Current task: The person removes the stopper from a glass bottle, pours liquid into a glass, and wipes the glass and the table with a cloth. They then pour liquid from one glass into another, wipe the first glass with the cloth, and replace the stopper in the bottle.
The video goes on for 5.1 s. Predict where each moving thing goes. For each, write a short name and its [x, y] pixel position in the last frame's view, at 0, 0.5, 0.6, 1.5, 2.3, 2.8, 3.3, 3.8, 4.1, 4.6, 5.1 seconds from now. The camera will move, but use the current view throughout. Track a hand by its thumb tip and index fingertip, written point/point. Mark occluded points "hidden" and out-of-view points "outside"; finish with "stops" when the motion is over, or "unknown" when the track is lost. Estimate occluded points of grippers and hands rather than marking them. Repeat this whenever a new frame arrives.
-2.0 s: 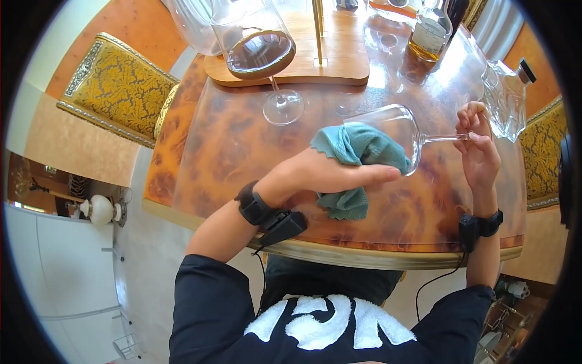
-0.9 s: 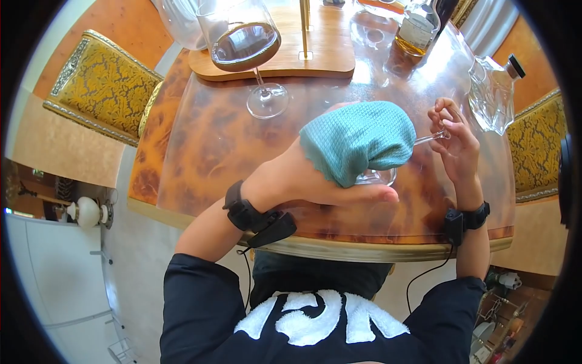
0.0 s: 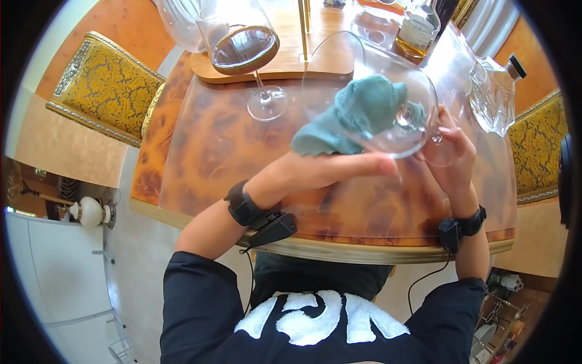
empty clear wine glass: [382, 105] [349, 91] [345, 90] [377, 144] [373, 134] [384, 74] [367, 129] [376, 87] [396, 85] [386, 114] [371, 129]
teal cleaning cloth: [356, 116] [364, 128] [358, 132] [314, 132] [344, 128] [310, 114] [306, 113] [308, 102] [334, 99] [321, 103] [310, 114]
left hand: [390, 168]/[386, 156] [342, 154]/[389, 135] [342, 147]/[382, 116] [357, 148]/[345, 139] [378, 181]/[390, 123] [345, 88]/[348, 112] [321, 77]/[348, 110] [377, 147]/[354, 89] [345, 159]/[349, 129] [334, 134]/[334, 110] [323, 144]/[335, 137]
right hand: [444, 128]/[433, 113] [399, 142]/[375, 137] [387, 149]/[367, 141] [405, 165]/[401, 113] [427, 126]/[410, 108] [486, 101]/[457, 91] [466, 111]/[435, 100] [471, 107]/[437, 100] [485, 103]/[452, 94] [467, 108]/[431, 102] [462, 113]/[424, 108]

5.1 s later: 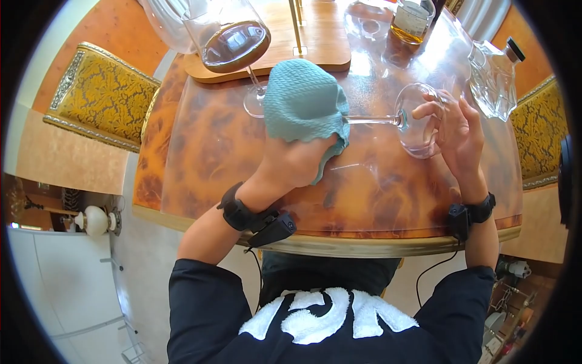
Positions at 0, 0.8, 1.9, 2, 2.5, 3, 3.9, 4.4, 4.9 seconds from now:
empty clear wine glass: [371, 119] [380, 106] [366, 97] [361, 92] [372, 102] [358, 89] [357, 91] [367, 100] [369, 105]
teal cleaning cloth: [306, 107] [315, 94] [296, 90] [292, 88] [299, 91] [287, 87] [284, 86] [288, 90] [292, 92]
left hand: [321, 137]/[333, 130] [355, 134]/[347, 113] [325, 95]/[325, 102] [319, 90]/[321, 99] [331, 99]/[336, 105] [313, 86]/[318, 88] [307, 86]/[317, 85] [325, 100]/[320, 85] [333, 104]/[325, 90]
right hand: [463, 98]/[424, 95] [462, 89]/[427, 93] [469, 101]/[431, 79] [464, 115]/[435, 67] [465, 88]/[420, 94] [460, 110]/[438, 65] [442, 125]/[431, 70] [467, 101]/[424, 84] [466, 87]/[418, 89]

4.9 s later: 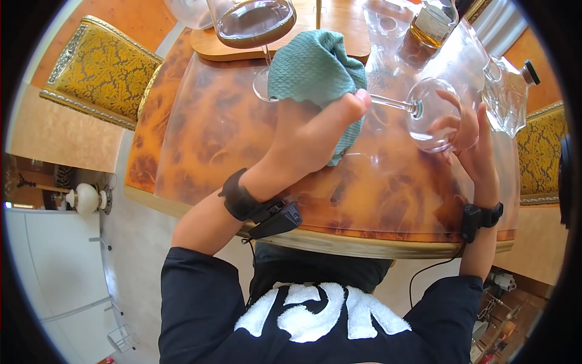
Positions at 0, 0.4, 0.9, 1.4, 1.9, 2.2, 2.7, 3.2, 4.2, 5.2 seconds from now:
empty clear wine glass: [393, 103] [389, 98] [391, 103] [389, 102] [390, 97] [391, 103] [393, 135] [416, 112] [418, 100] [410, 118]
teal cleaning cloth: [320, 77] [314, 77] [312, 78] [309, 78] [320, 79] [328, 93] [343, 109] [362, 102] [370, 83] [354, 107]
left hand: [364, 98]/[356, 81] [352, 99]/[342, 84] [358, 110]/[353, 87] [338, 105]/[355, 94] [349, 90]/[350, 93] [351, 75]/[342, 88] [340, 63]/[345, 94] [390, 171]/[389, 142] [398, 120]/[392, 97] [385, 96]/[377, 91]
right hand: [487, 101]/[438, 93] [484, 122]/[457, 82] [490, 107]/[451, 86] [486, 113]/[448, 85] [461, 147]/[468, 85] [459, 152]/[454, 84] [470, 133]/[435, 101] [483, 99]/[449, 99] [489, 99]/[459, 95] [486, 104]/[456, 93]

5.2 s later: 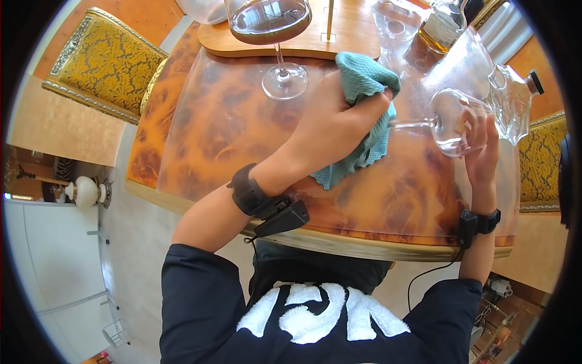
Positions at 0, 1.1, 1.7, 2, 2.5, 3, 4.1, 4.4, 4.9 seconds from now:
empty clear wine glass: [418, 123] [425, 113] [419, 118] [425, 107] [424, 113] [425, 111] [428, 113] [437, 118] [439, 120]
teal cleaning cloth: [366, 109] [368, 116] [365, 119] [368, 114] [366, 114] [367, 127] [370, 107] [371, 111] [362, 109]
left hand: [398, 100]/[390, 95] [402, 105]/[393, 105] [383, 75]/[379, 86] [396, 99]/[385, 98] [402, 104]/[390, 102] [398, 100]/[391, 111] [410, 124]/[402, 112] [410, 149]/[405, 122] [413, 120]/[409, 108]
right hand: [491, 112]/[463, 99] [500, 112]/[472, 98] [500, 115]/[471, 99] [503, 114]/[476, 97] [502, 114]/[473, 97] [502, 112]/[473, 97] [505, 113]/[477, 95] [513, 120]/[482, 96] [514, 118]/[479, 95]

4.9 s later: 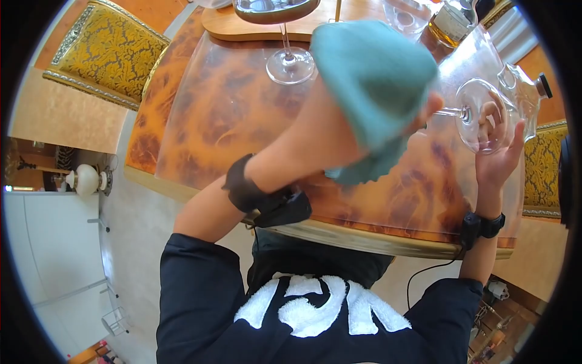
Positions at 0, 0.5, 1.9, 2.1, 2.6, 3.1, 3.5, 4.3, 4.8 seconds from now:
empty clear wine glass: [450, 112] [438, 104] [516, 68] hidden hidden outside outside outside outside
teal cleaning cloth: [373, 93] [377, 117] [373, 124] [377, 131] [371, 134] [374, 132] [377, 133] [386, 134] [430, 102]
left hand: [427, 107]/[422, 95] [406, 78]/[401, 86] [416, 85]/[411, 89] [418, 95]/[410, 100] [420, 92]/[411, 104] [421, 93]/[414, 100] [427, 99]/[416, 93] [416, 96]/[428, 109] [353, 37]/[354, 74]
right hand: [524, 118]/[490, 91] [518, 113]/[487, 90] [535, 122]/[506, 96] [550, 103]/[520, 65] outside outside outside [412, 133]/[415, 94] [455, 98]/[454, 82]

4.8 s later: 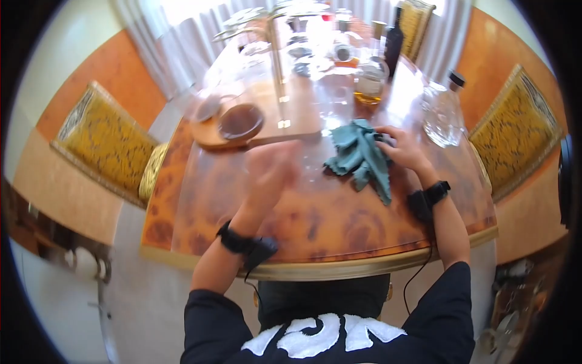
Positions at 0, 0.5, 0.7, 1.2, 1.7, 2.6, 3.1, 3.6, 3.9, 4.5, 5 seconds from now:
clear glass bottle with black stopper: [443, 114] [444, 113] [443, 114] [445, 155] [376, 204] [310, 182] [311, 187] [332, 199] [329, 196] [338, 199] [347, 194]
left hand: [279, 145]/[287, 162] [181, 175]/[218, 191] [260, 179]/[263, 191] [266, 175]/[260, 187] [228, 184]/[254, 193] [311, 189]/[309, 150] [316, 191]/[318, 151] [341, 195]/[340, 164] [333, 186]/[327, 156] [349, 200]/[353, 155] [360, 194]/[352, 157]
right hand: [377, 144]/[374, 133] [447, 104]/[469, 102] [435, 85]/[448, 91] [454, 130]/[452, 128] [381, 200]/[381, 173] [281, 170]/[312, 128] [296, 165]/[312, 133] [324, 179]/[316, 145] [329, 164]/[345, 140] [339, 177]/[340, 145] [351, 171]/[321, 142]

